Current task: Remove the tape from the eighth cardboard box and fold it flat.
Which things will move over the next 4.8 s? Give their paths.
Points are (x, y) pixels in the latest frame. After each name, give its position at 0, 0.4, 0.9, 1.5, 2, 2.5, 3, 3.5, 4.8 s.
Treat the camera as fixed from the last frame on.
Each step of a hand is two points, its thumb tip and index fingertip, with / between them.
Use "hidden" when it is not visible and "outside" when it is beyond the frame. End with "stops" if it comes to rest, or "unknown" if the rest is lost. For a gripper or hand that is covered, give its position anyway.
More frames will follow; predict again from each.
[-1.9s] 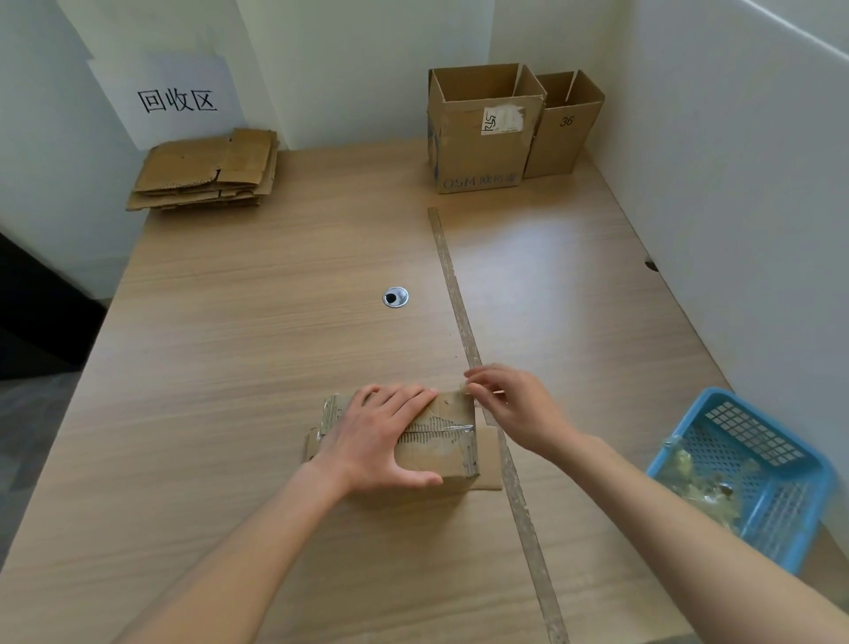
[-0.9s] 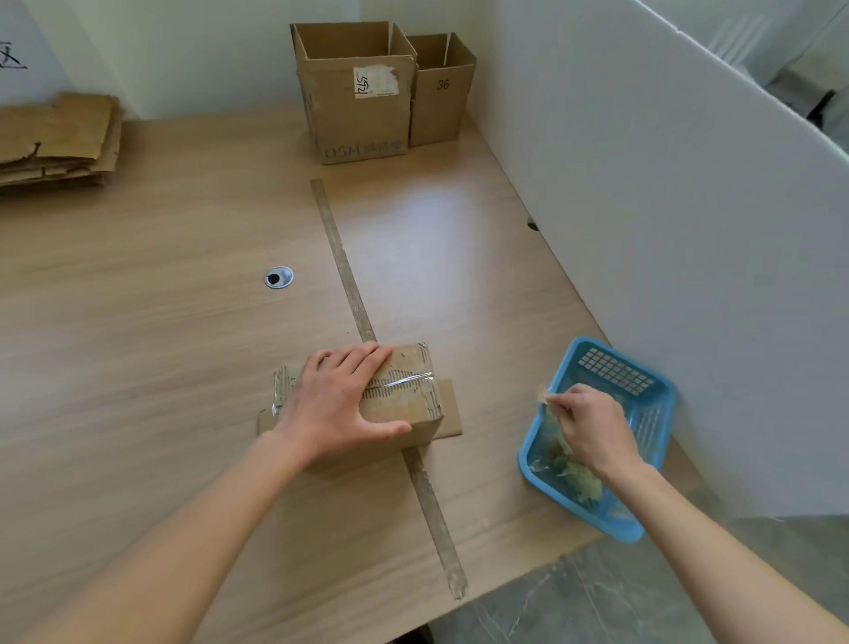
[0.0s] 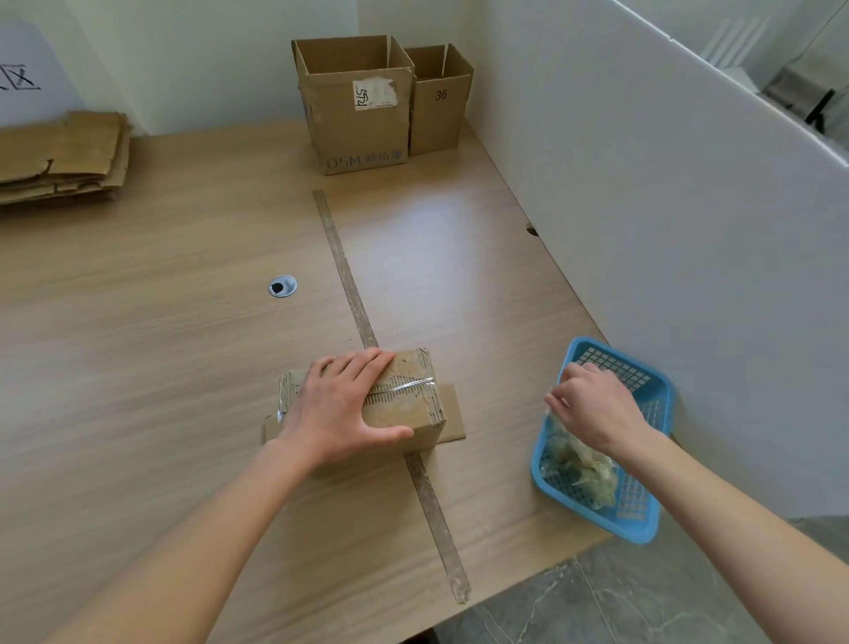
small cardboard box marked K6: (363, 404) (365, 402) (367, 400) (369, 399) (368, 398) (368, 401) (369, 407) (357, 417) (334, 436)
clear tape strip: (409, 385) (409, 385) (409, 385) (409, 385) (409, 385) (419, 387) (396, 358) (370, 380) (380, 365)
left hand: (410, 429)/(388, 353) (410, 429)/(389, 351) (411, 429)/(392, 353) (411, 430)/(393, 352) (412, 431)/(393, 353) (411, 435)/(395, 353) (415, 428)/(394, 356) (354, 417)/(308, 406) (373, 446)/(360, 364)
right hand: (542, 396)/(548, 397) (442, 400)/(430, 364) (435, 412)/(432, 367) (441, 397)/(436, 363) (437, 398)/(432, 369) (438, 397)/(437, 384) (396, 351)/(393, 343) (376, 413)/(389, 358) (390, 410)/(373, 385)

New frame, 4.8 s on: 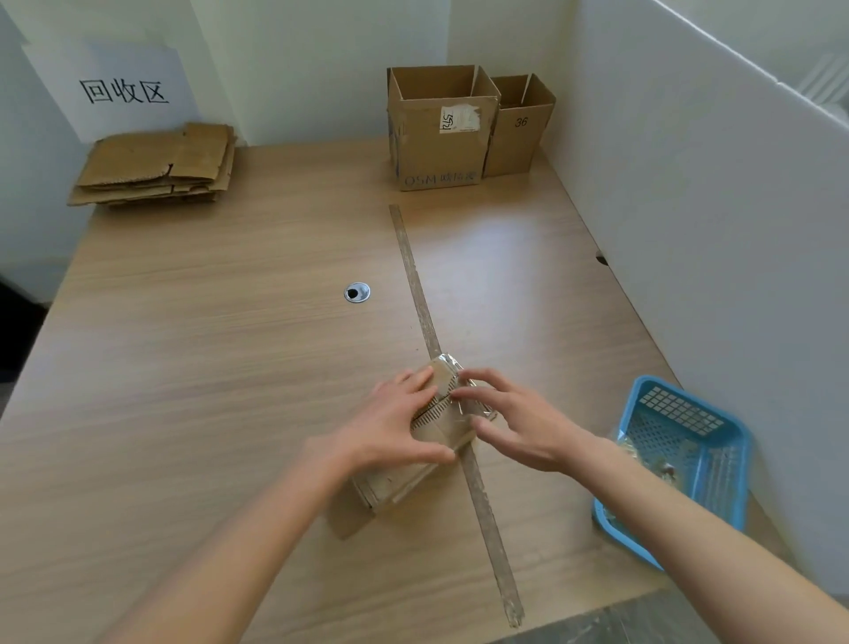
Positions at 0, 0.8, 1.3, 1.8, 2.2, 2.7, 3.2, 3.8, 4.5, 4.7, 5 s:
small cardboard box marked K6: (411, 441) (407, 437) (402, 436) (401, 434) (399, 436) (402, 437) (403, 435) (405, 428) (405, 430) (411, 426) (480, 415)
clear tape strip: (459, 378) (489, 417) (470, 408) (464, 413) (464, 411) (475, 409) (468, 401) (474, 363) (525, 350) (570, 378) (634, 454)
left hand: (449, 456)/(437, 375) (419, 476)/(441, 400) (408, 474)/(434, 399) (407, 477)/(434, 402) (406, 477)/(435, 400) (410, 475)/(434, 400) (407, 476)/(435, 401) (410, 472)/(437, 397) (410, 474)/(437, 400) (420, 465)/(444, 396) (497, 456)/(515, 393)
right hand: (469, 423)/(452, 397) (542, 417)/(532, 391) (617, 362)/(623, 347) (474, 473)/(461, 456) (466, 464)/(471, 459) (493, 420)/(504, 418) (468, 420)/(465, 392) (485, 347)/(476, 341) (524, 342)/(522, 344) (567, 367)/(568, 368) (652, 459)/(652, 451)

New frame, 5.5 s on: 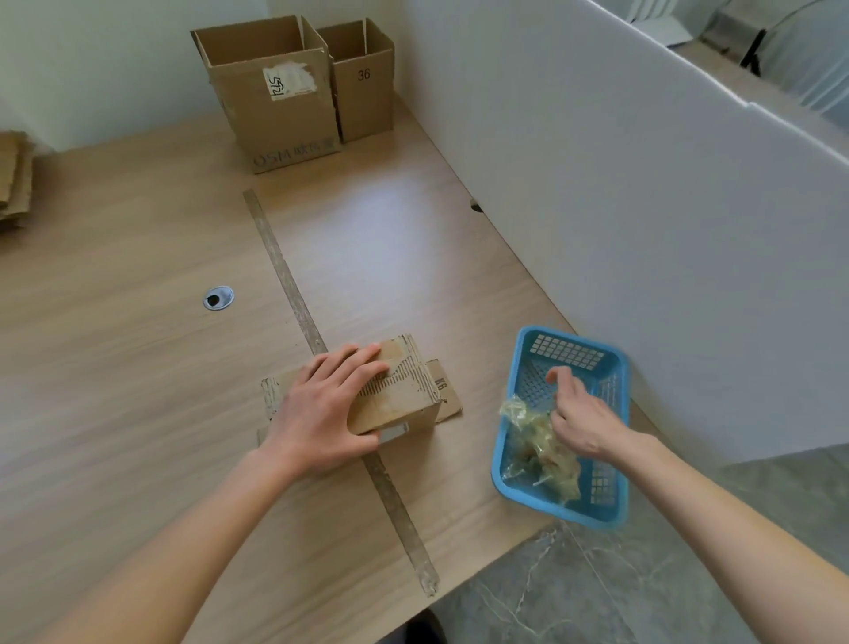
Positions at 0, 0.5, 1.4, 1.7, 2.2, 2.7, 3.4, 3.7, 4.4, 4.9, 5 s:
small cardboard box marked K6: (356, 397) (345, 402) (340, 373) (259, 306) (310, 419) (317, 414) (313, 411) (315, 412) outside hidden hidden
left hand: (378, 435)/(385, 363) (370, 383)/(372, 352) (278, 384)/(218, 325) (177, 375)/(99, 296) (226, 530)/(230, 487) (301, 419)/(271, 399) (310, 411)/(286, 373) (296, 448)/(249, 415) outside unknown
right hand: (561, 412)/(547, 380) (399, 422)/(390, 357) (393, 370)/(420, 285) (416, 322)/(339, 275) (396, 460)/(356, 436) (327, 405)/(344, 370) (332, 398)/(326, 356) (355, 421)/(369, 372) (91, 405)/(91, 319) outside unknown

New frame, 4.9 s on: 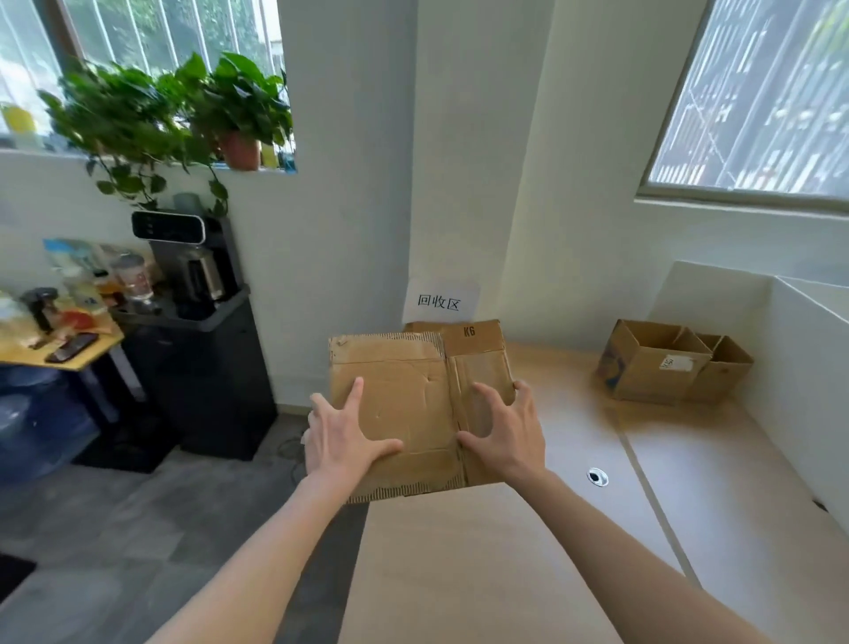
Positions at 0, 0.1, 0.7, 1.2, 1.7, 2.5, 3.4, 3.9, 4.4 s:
small cardboard box marked K6: (424, 410) (399, 393) (361, 307) (417, 295) (439, 330) (443, 343) stops
left hand: (411, 441)/(356, 373) (383, 421)/(330, 354) (347, 318)/(318, 275) (404, 302)/(388, 272) (431, 332)/(420, 311) (446, 348)/(444, 335) (446, 333)/(444, 324) (426, 317)/(427, 294) (493, 323)/(501, 281)
right hand: (457, 434)/(476, 384) (431, 416)/(452, 367) (383, 321)/(402, 292) (431, 307)/(452, 285) (453, 340)/(470, 327) (450, 339)/(456, 329) (456, 333)/(465, 324) (445, 326)/(468, 312) (523, 337)/(563, 309)

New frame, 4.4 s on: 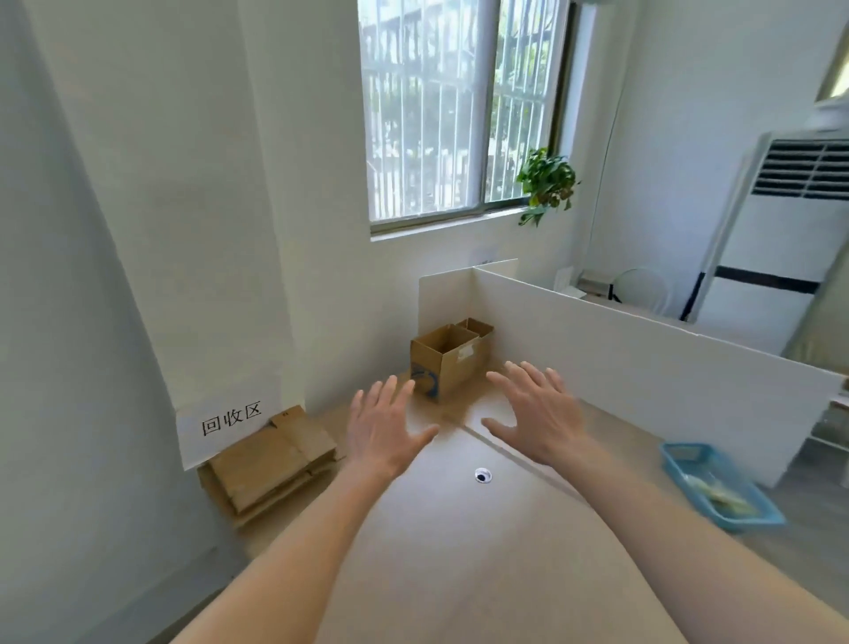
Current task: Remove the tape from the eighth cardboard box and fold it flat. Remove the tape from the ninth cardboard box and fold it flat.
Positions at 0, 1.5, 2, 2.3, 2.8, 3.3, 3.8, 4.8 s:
large OSM cardboard box: (444, 363) (444, 363) (444, 363) (444, 363) (445, 361) (485, 369) (535, 361) (601, 452)
left hand: (437, 420)/(408, 373) (576, 349)/(544, 330) (499, 367)/(472, 359) (472, 384)/(447, 378) (454, 385)/(432, 386) (504, 389)/(474, 375) (559, 385)/(525, 374) (602, 446)/(560, 434)
right hand: (483, 418)/(490, 372) (622, 345)/(612, 320) (534, 362)/(524, 346) (501, 375)/(494, 361) (472, 377)/(475, 362) (507, 376)/(507, 365) (572, 374)/(560, 353) (609, 407)/(600, 394)

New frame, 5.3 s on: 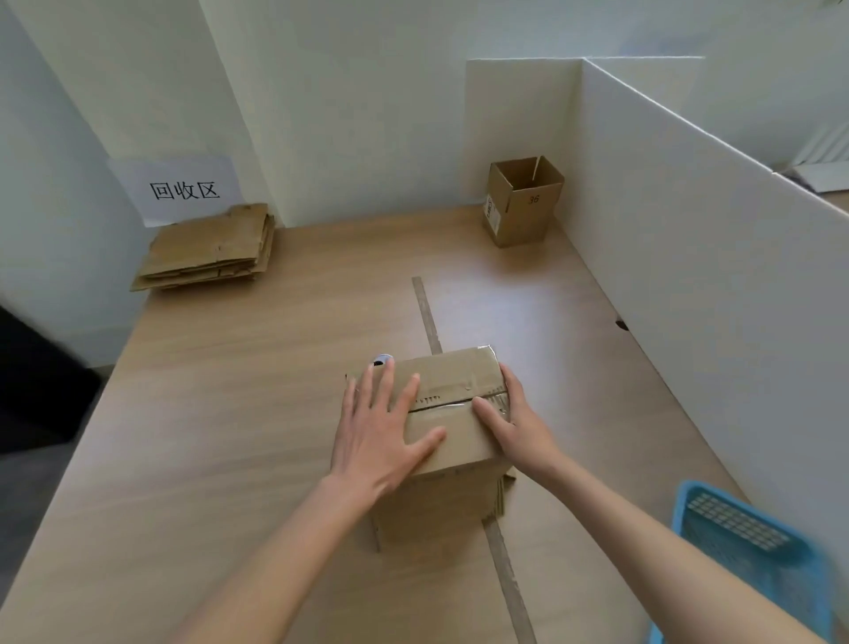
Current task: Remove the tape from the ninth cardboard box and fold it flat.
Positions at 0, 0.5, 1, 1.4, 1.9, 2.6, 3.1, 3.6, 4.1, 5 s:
large OSM cardboard box: (430, 438) (439, 444) (439, 449) (443, 456) (446, 455) (443, 456) (450, 456) (449, 452) (440, 454) (401, 507)
left hand: (442, 425)/(418, 367) (466, 462)/(433, 384) (467, 460)/(431, 382) (499, 460)/(452, 391) (501, 459)/(465, 391) (500, 458)/(465, 392) (501, 466)/(473, 399) (498, 465)/(472, 399) (468, 483)/(464, 412) (454, 523)/(429, 432)
right hand: (473, 400)/(494, 362) (485, 415)/(505, 376) (498, 474)/(501, 422) (526, 488)/(533, 480) (534, 480)/(541, 485) (537, 481)/(542, 485) (525, 394)/(525, 395) (517, 409)/(517, 414) (497, 425)/(504, 435) (456, 503)/(461, 493)

